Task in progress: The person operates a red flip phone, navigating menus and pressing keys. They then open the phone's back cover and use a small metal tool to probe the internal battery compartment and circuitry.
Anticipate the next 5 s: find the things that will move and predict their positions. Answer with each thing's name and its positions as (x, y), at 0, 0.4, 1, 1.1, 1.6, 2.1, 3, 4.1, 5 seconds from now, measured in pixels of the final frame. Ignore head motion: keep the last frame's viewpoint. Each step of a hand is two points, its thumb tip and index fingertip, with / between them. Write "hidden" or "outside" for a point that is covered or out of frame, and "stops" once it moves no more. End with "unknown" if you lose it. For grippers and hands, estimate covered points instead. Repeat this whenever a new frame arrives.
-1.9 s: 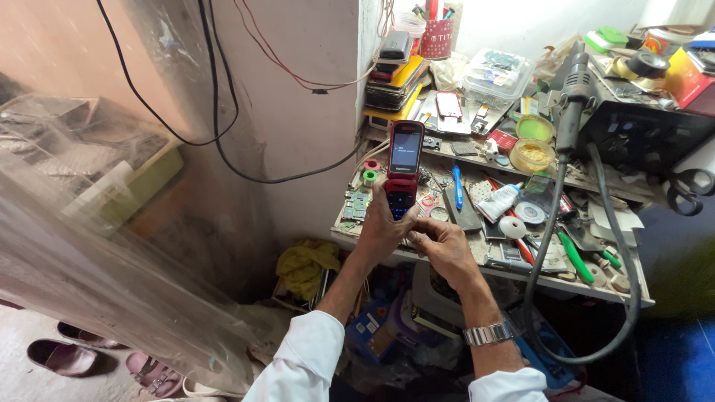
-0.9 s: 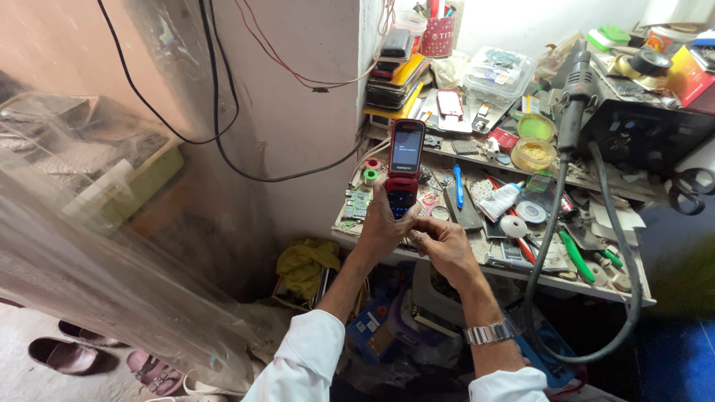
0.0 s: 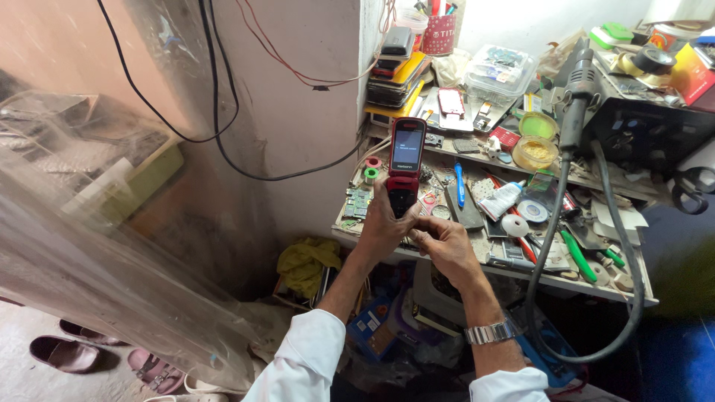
red flip phone: (404, 171) (404, 171) (404, 172) (404, 172) (405, 172) (405, 171) (403, 173) (403, 173) (374, 173)
left hand: (420, 205)/(397, 178) (420, 205)/(396, 178) (420, 205)/(396, 179) (420, 205)/(395, 178) (420, 205)/(396, 178) (420, 205)/(397, 178) (408, 202)/(394, 180) (409, 202)/(395, 180) (402, 202)/(390, 187)

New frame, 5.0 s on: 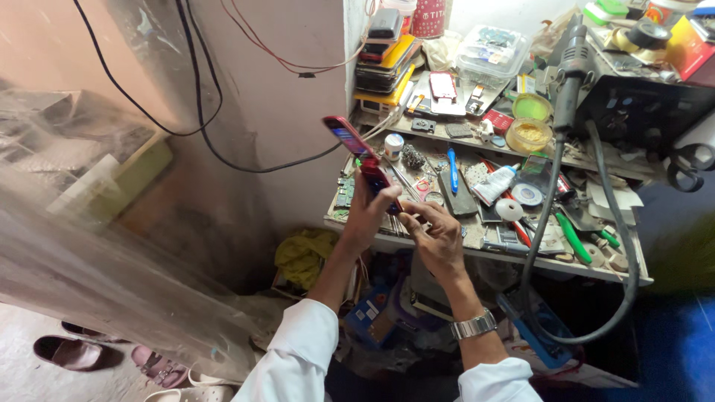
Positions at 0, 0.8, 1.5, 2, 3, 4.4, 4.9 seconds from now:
red flip phone: (366, 161) (355, 176) (352, 180) (352, 177) (398, 154) stops
left hand: (396, 189)/(384, 175) (382, 197)/(385, 182) (383, 181)/(384, 183) (383, 181)/(385, 186) (416, 195)/(390, 165) stops

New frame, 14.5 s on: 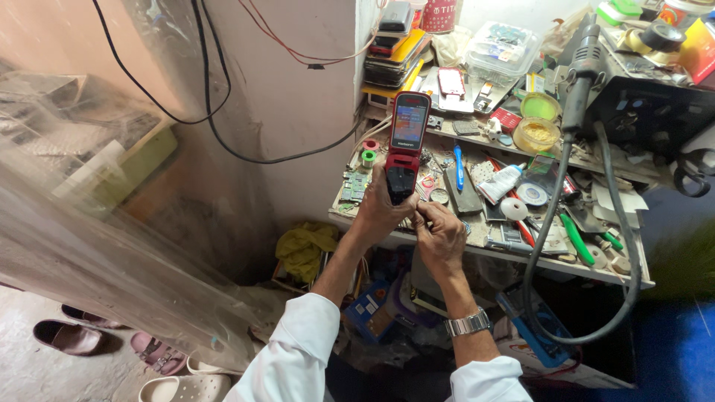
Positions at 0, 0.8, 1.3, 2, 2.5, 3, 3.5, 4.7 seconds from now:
red flip phone: (404, 152) (405, 153) (405, 151) (405, 152) (404, 153) (405, 152) (405, 151) (388, 146)
left hand: (417, 195)/(398, 173) (418, 195)/(398, 173) (417, 195)/(398, 173) (418, 195)/(398, 173) (417, 195)/(399, 172) (418, 195)/(399, 173) (418, 195)/(398, 174) (401, 188)/(396, 163)

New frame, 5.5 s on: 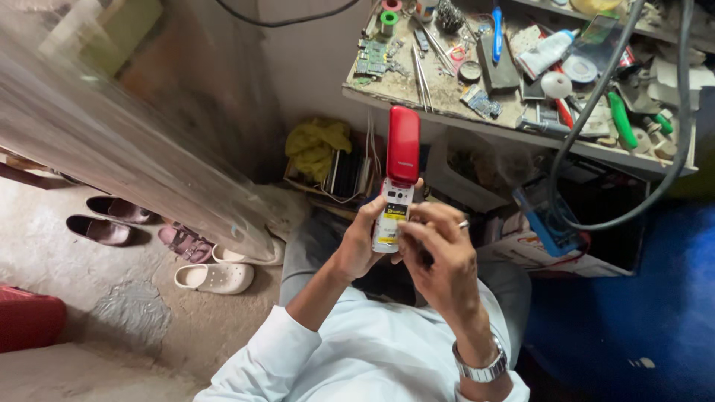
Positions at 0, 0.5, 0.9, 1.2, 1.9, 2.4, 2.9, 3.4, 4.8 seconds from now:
red flip phone: (400, 181) (406, 201) (413, 202) (410, 200) (400, 207) (378, 230) (362, 235) (366, 235) (352, 244)
yellow and white phone battery: (390, 224) (395, 242) (417, 233) (435, 226) (484, 206) (514, 72) (511, 82) stops
left hand: (377, 198)/(415, 186) (394, 215)/(409, 234) (401, 219)/(419, 219) (400, 217)/(415, 224) (378, 211)/(421, 209) (378, 252)/(391, 240) (360, 254)/(373, 246) (364, 251)/(376, 248) (350, 260)/(359, 245)
right hand: (399, 239)/(403, 223) (397, 259)/(400, 239) (400, 261)/(406, 239) (400, 265)/(401, 240) (484, 219)/(498, 207) (515, 91)/(512, 76) (481, 127)/(478, 112) (580, 139)/(585, 125) (540, 89)/(521, 55)

